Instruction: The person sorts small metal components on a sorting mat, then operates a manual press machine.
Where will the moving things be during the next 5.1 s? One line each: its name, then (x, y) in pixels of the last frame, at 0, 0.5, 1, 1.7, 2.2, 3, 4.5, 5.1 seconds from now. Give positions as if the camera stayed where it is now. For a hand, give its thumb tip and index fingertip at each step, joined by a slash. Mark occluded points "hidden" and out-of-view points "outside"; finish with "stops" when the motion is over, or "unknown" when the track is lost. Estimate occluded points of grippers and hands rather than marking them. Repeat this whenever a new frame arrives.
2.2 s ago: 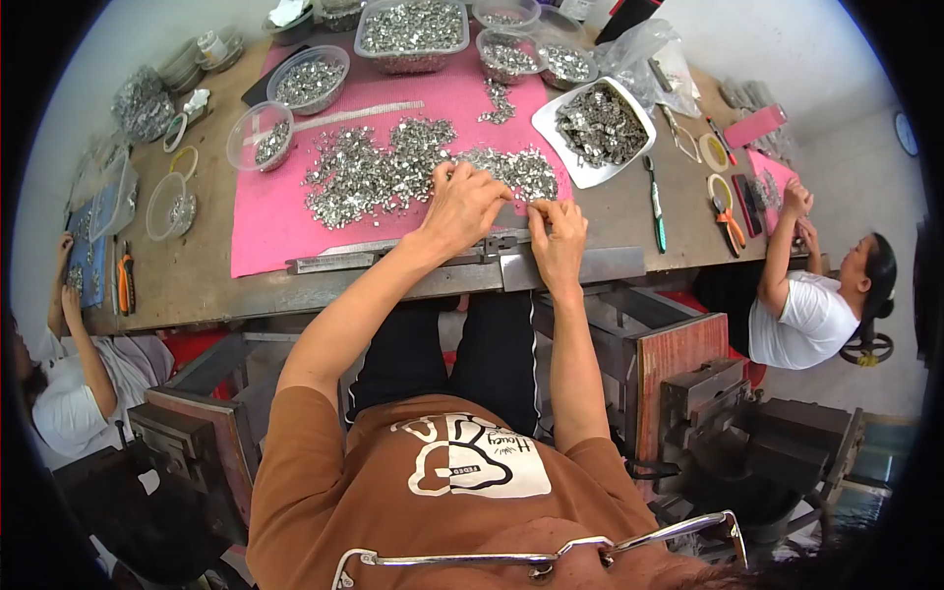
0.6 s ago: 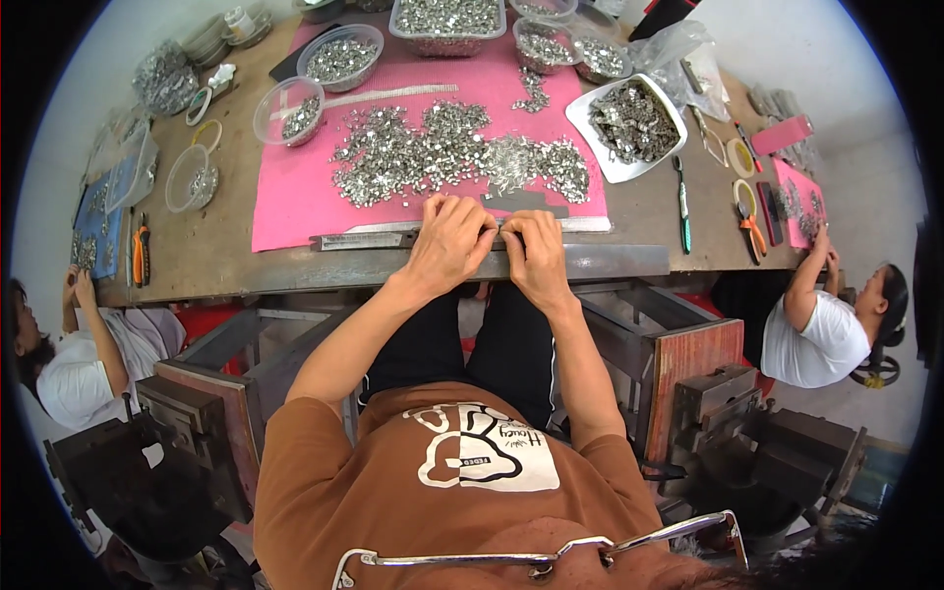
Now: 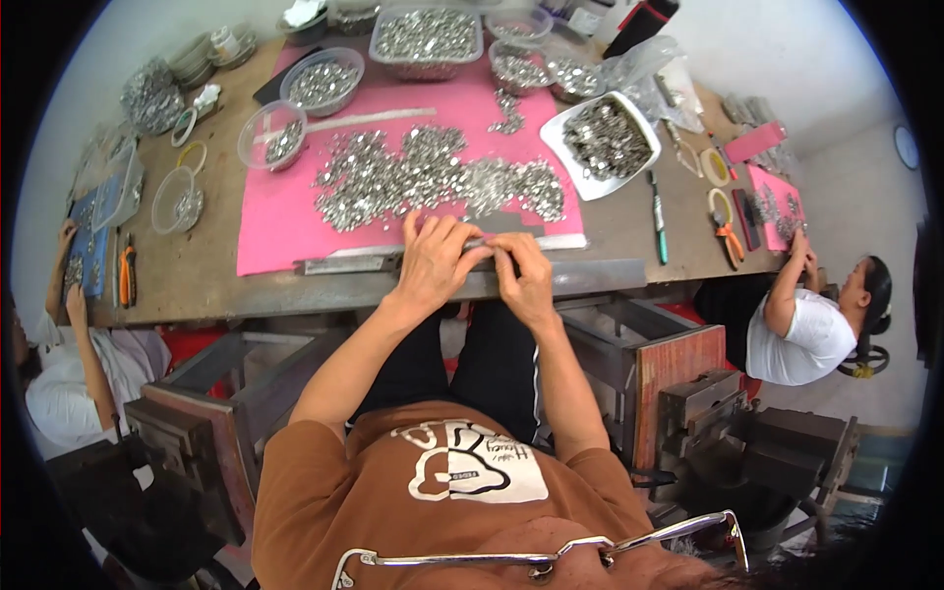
long slotted metal jig: (450, 260) (454, 258) (446, 260) (444, 261) (444, 261) (442, 262) (408, 262) (408, 262)
left hand: (481, 250)/(474, 234) (469, 260)/(472, 245) (467, 260)/(473, 247) (466, 257)/(472, 243) (462, 255)/(467, 237) (484, 255)/(483, 244) (389, 254)/(386, 228) (392, 219)/(389, 214)
right hand: (498, 249)/(496, 243) (550, 153)/(547, 147) (537, 154)/(534, 150) (529, 171)/(534, 171) (495, 257)/(495, 250) (505, 245)/(504, 238) (450, 225)/(442, 217) (449, 220)/(444, 215)

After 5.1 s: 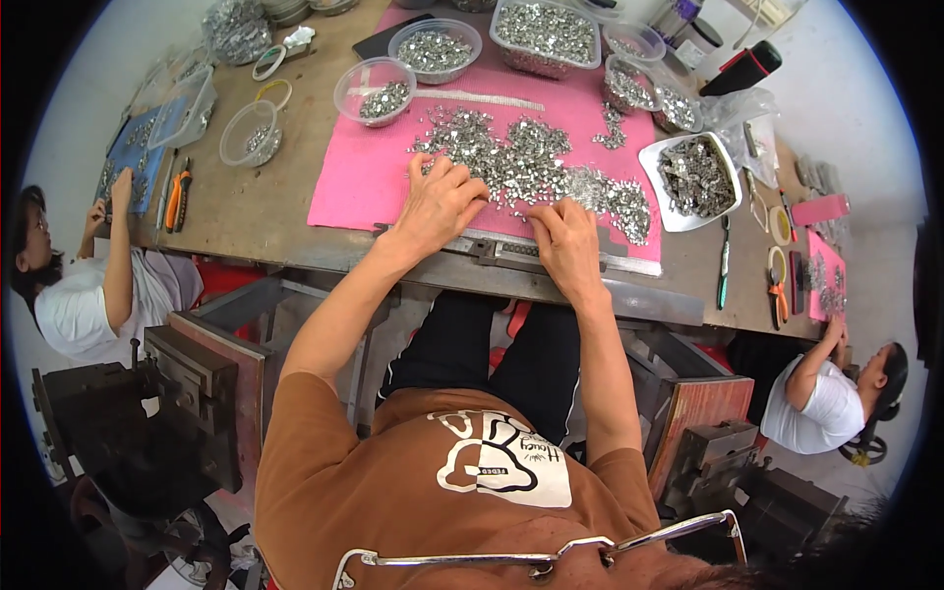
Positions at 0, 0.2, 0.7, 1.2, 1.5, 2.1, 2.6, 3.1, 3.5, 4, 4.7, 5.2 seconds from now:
left hand: (481, 203)/(480, 198) (478, 204)/(478, 198) (475, 204)/(475, 198) (488, 216)/(486, 213) (500, 246)/(497, 240) (500, 242)/(497, 235) (495, 206)/(497, 201) (488, 209)/(485, 205) (486, 208)/(484, 206) (517, 248)/(515, 243) (505, 229)/(508, 225) (494, 200)/(498, 195)
right hand: (538, 218)/(535, 212) (536, 218)/(536, 210) (539, 217)/(542, 211) (526, 217)/(528, 213) (527, 233)/(531, 228) (527, 239)/(527, 234) (517, 213)/(521, 208) (529, 254)/(530, 248) (514, 219)/(515, 214) (533, 216)/(536, 213) (538, 255)/(539, 249) (515, 205)/(516, 202)

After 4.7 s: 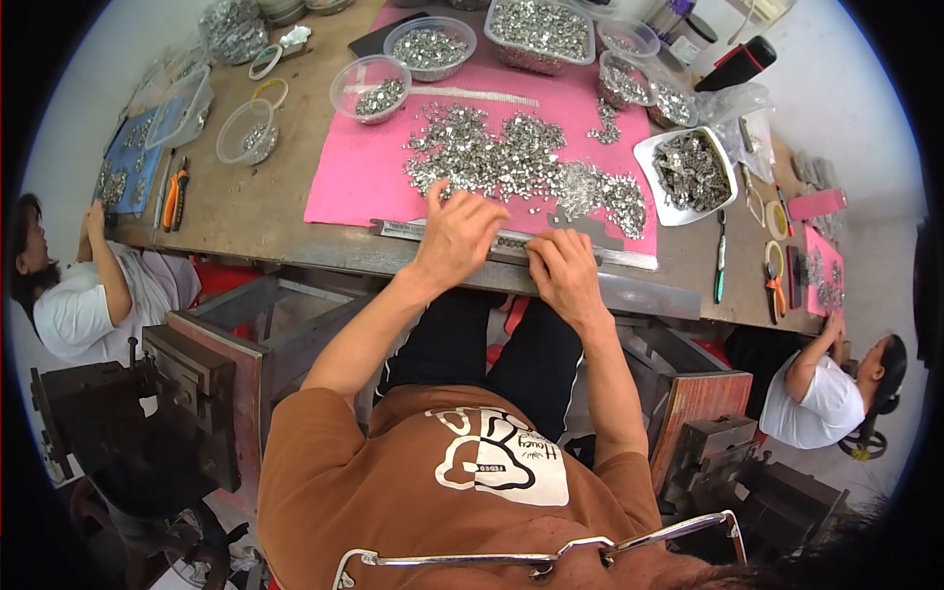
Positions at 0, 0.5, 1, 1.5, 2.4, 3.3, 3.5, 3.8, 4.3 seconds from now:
left hand: (500, 225)/(502, 220) (489, 196)/(493, 190) (488, 194)/(489, 190) (520, 244)/(518, 239) (512, 248)/(509, 235) (471, 192)/(470, 186) (471, 191)/(472, 185) (473, 194)/(474, 189) (529, 242)/(529, 238)
right hand: (533, 250)/(534, 244) (510, 201)/(511, 197) (506, 197)/(511, 197) (542, 247)/(548, 243) (513, 195)/(511, 189) (509, 194)/(510, 193) (509, 195)/(513, 192) (549, 236)/(552, 233) (559, 251)/(560, 244)

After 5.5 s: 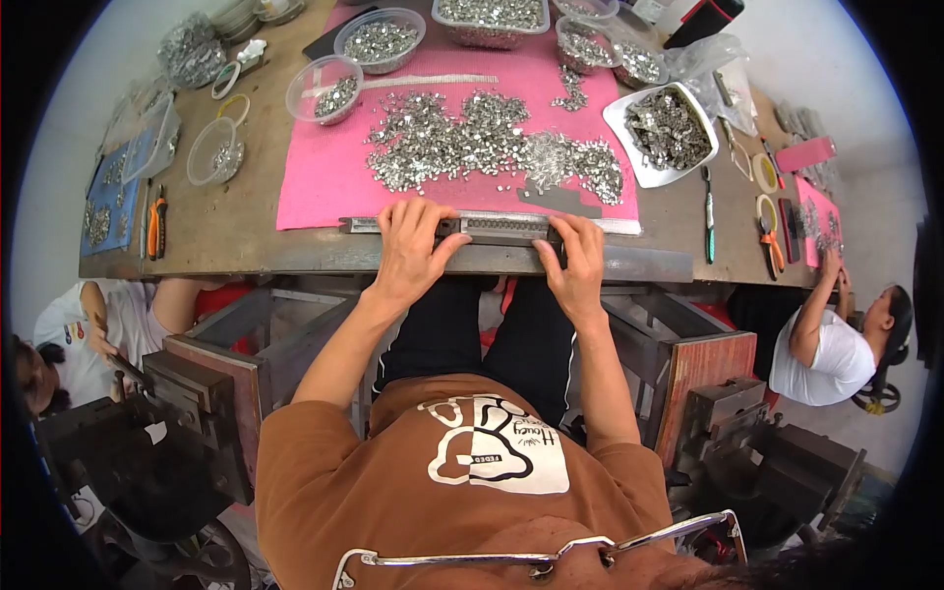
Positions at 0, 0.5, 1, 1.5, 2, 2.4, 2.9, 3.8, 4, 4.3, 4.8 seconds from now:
left hand: (466, 236)/(453, 212) (463, 250)/(451, 236) (467, 225)/(463, 210) (497, 187)/(496, 182) (467, 222)/(465, 215) (468, 221)/(467, 211) (476, 215)/(471, 199) (470, 197)/(477, 180) (496, 195)/(488, 158) (478, 221)/(482, 199) (479, 192)/(474, 188)

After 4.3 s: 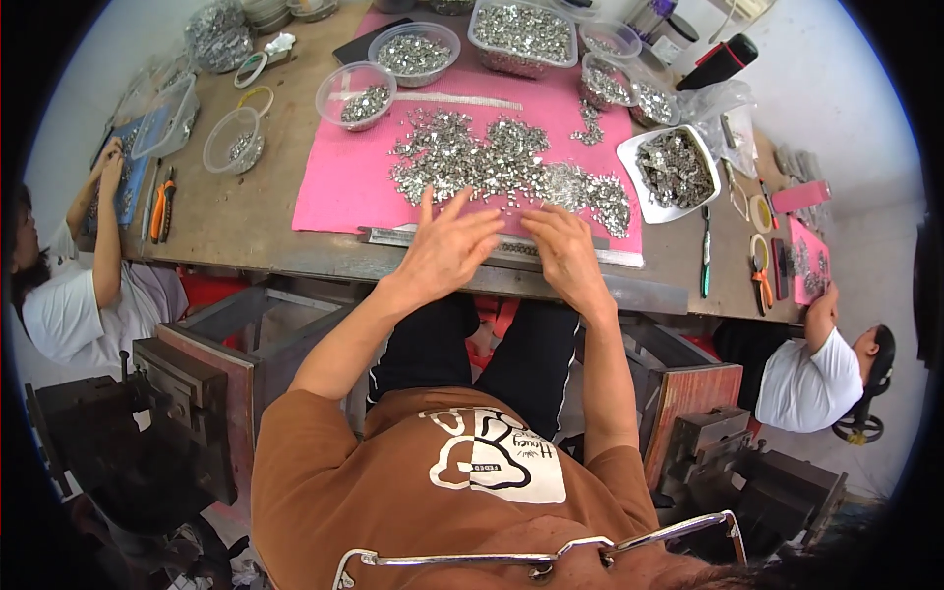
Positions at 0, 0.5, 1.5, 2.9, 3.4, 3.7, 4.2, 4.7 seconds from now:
left hand: (493, 242)/(498, 222) (495, 215)/(491, 211) (490, 239)/(495, 233) (500, 242)/(501, 230) (503, 211)/(500, 202) (503, 209)/(496, 204) (495, 199)/(494, 196) (522, 251)/(521, 245)
right hand: (536, 236)/(526, 220) (526, 225)/(528, 218) (515, 249)/(518, 243) (520, 233)/(520, 227) (521, 212)/(524, 209) (528, 249)/(531, 246) (560, 221)/(562, 218) (552, 229)/(557, 227)

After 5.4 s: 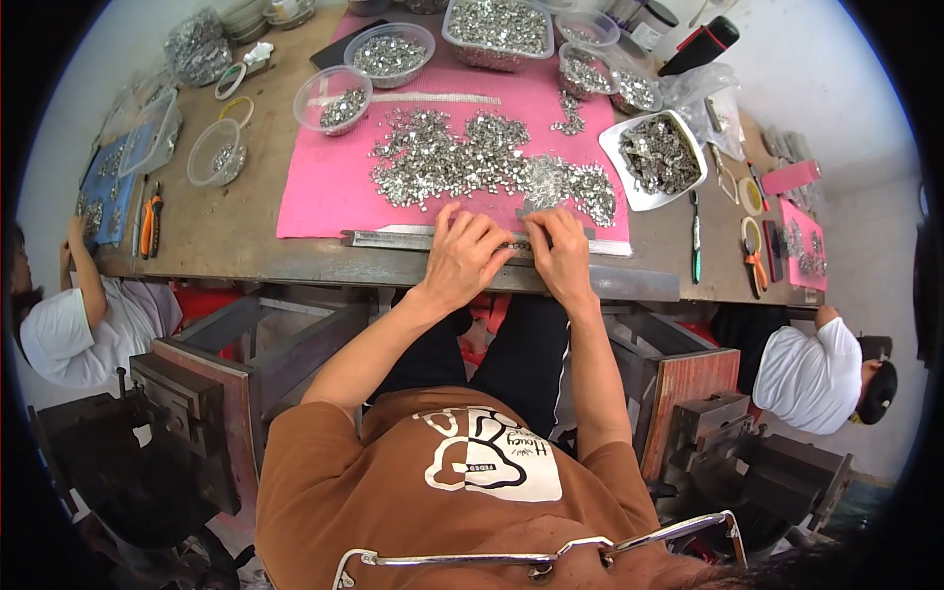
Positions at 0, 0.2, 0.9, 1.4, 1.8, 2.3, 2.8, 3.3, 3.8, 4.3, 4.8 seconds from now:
left hand: (509, 251)/(507, 238) (511, 247)/(508, 238) (505, 245)/(506, 236) (501, 197)/(504, 170) (475, 227)/(483, 211) (483, 199)/(485, 194) (504, 229)/(505, 222) (515, 248)/(516, 240) (526, 244)/(521, 232) (527, 247)/(522, 233) (504, 243)/(506, 237)
right hand: (527, 225)/(528, 220) (515, 196)/(517, 192) (523, 218)/(528, 215) (527, 249)/(528, 242) (528, 254)/(528, 242) (507, 193)/(509, 189) (541, 240)/(544, 235) (538, 251)/(539, 243) (518, 184)/(520, 178) (525, 197)/(526, 193) (516, 194)/(526, 195)

